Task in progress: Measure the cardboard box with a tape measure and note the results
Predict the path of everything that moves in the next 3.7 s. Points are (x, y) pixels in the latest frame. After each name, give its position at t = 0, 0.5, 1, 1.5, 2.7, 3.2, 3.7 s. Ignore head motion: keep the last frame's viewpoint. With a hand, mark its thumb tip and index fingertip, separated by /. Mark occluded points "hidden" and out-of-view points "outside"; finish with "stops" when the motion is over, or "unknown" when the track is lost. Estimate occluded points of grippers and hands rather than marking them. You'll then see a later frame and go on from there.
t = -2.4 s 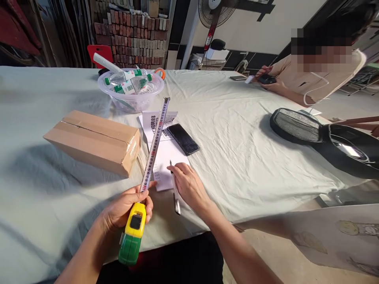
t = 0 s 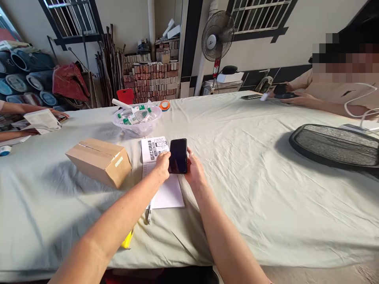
black smartphone: (178, 156) (183, 156) (182, 155) (182, 155) (183, 156) (183, 156) (187, 156)
right hand: (190, 151)/(185, 148) (191, 151)/(183, 151) (192, 150)/(184, 150) (197, 149)/(188, 150) (198, 150)/(189, 150) stops

